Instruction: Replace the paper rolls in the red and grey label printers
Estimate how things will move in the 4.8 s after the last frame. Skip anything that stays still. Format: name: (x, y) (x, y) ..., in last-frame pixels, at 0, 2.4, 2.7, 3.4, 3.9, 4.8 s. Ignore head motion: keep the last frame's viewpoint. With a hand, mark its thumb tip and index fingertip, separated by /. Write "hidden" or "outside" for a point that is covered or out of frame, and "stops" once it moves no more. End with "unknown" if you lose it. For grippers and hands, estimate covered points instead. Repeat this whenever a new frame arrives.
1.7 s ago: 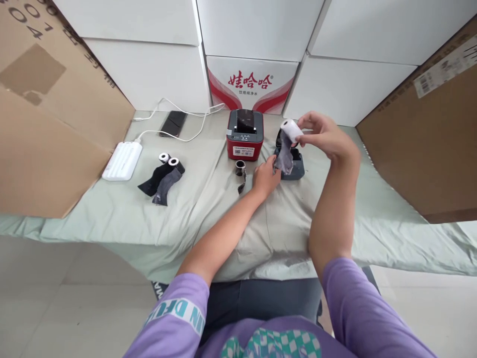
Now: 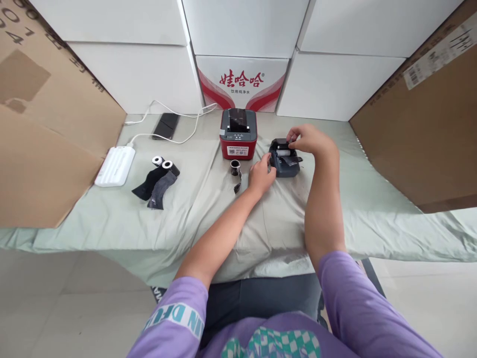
left hand: (271, 168)/(272, 152) (270, 168)/(272, 152) (271, 169)/(272, 152) (267, 158)/(265, 145) (224, 124)/(217, 117) (223, 132)/(224, 125)

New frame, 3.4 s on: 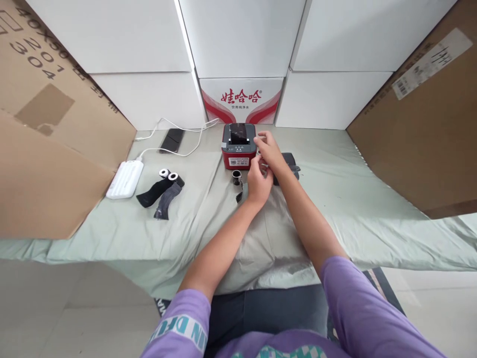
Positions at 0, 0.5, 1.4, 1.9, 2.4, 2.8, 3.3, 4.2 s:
dark paper roll with curled tail: hidden hidden (238, 131) (240, 132) (238, 133) (236, 133) (209, 125) (203, 175)
left hand: (267, 167)/(265, 155) (226, 137)/(219, 131) (225, 145)/(225, 138) (233, 141)/(235, 141) (234, 143)/(234, 140) (226, 143)/(230, 139) (207, 133)/(206, 122) (194, 161)/(190, 156)
right hand: (255, 135)/(255, 133) (258, 148)/(254, 142) (259, 146)/(254, 143) (257, 146)/(254, 144) (256, 147)/(252, 145) stops

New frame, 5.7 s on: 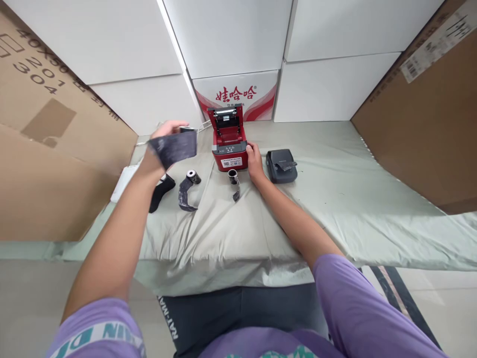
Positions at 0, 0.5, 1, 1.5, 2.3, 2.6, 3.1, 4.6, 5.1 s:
paper roll with dark grey tail: (183, 139) (228, 143) (228, 140) (230, 145) hidden hidden hidden hidden hidden
left hand: (189, 134)/(190, 127) (233, 142)/(234, 137) (231, 134)/(232, 137) (228, 125)/(230, 107) (247, 136)/(235, 141) (237, 147)/(233, 144) (224, 148)/(224, 143) (240, 155)/(223, 140) (239, 156)/(222, 140)
right hand: (248, 143)/(245, 144) (248, 144)/(245, 144) (248, 144)/(245, 144) (248, 143)/(245, 144) (248, 144)/(245, 144) (248, 144)/(245, 144) (237, 153)/(245, 144) (265, 166)/(273, 160) unknown

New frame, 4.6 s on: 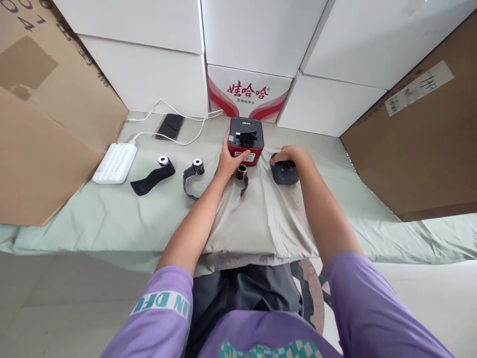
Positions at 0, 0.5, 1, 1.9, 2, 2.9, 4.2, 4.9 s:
left hand: (249, 151)/(232, 133) (249, 152)/(232, 133) (248, 152)/(232, 133) (279, 171)/(273, 153) (283, 181)/(275, 162) (267, 180)/(273, 166) (265, 178)/(270, 165) (266, 176)/(268, 164)

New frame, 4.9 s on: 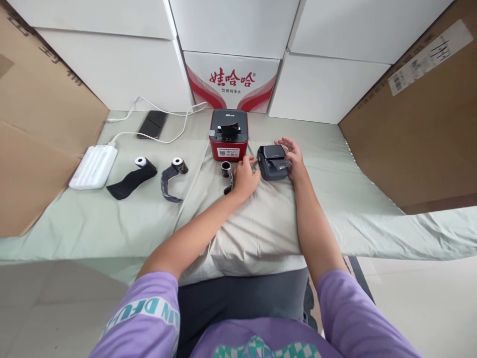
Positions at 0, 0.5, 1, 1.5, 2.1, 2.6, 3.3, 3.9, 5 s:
white paper roll with grey tail: hidden (271, 155) (272, 155) (277, 119) (196, 163) (200, 169) stops
paper roll with black tail: (142, 164) (142, 164) (142, 164) (142, 164) (142, 164) (140, 159) (278, 145) (273, 148) hidden
left hand: (254, 171)/(256, 159) (255, 171)/(256, 159) (256, 170)/(258, 161) (257, 171)/(259, 165) (259, 170)/(262, 162) (257, 169)/(262, 164) (258, 171)/(262, 167) stops
right hand: (282, 150)/(283, 140) (278, 144)/(276, 143) (272, 158)/(274, 152) (274, 122)/(279, 120) (197, 168)/(192, 164) (134, 165)/(136, 158) (277, 146)/(281, 138) (278, 152)/(275, 144) (275, 156)/(277, 146)

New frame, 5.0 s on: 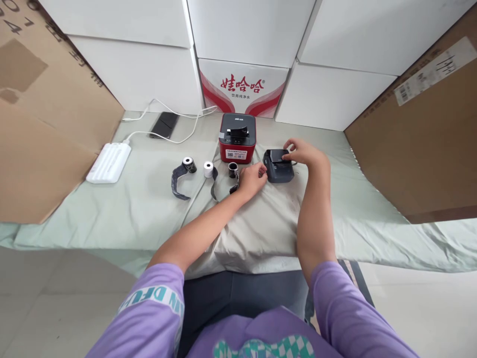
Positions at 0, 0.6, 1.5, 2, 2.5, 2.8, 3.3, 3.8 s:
paper roll with dark grey tail: hidden hidden hidden hidden (238, 136) (238, 136) (240, 128) (146, 154)
left hand: (264, 175)/(267, 172) (267, 170)/(268, 165) (271, 166)/(277, 158) (227, 140)/(218, 135) (225, 137)/(217, 136) (228, 128)/(229, 126) (237, 134)/(244, 128) (161, 158)/(154, 148)
right hand: (281, 160)/(283, 151) (275, 159)/(277, 151) (298, 148)/(285, 154) (296, 147)/(286, 155) (295, 148)/(286, 156) stops

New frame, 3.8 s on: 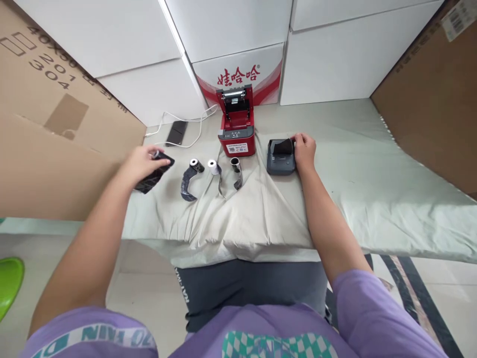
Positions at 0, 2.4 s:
left hand: (172, 163)/(166, 155) (249, 80)/(245, 87)

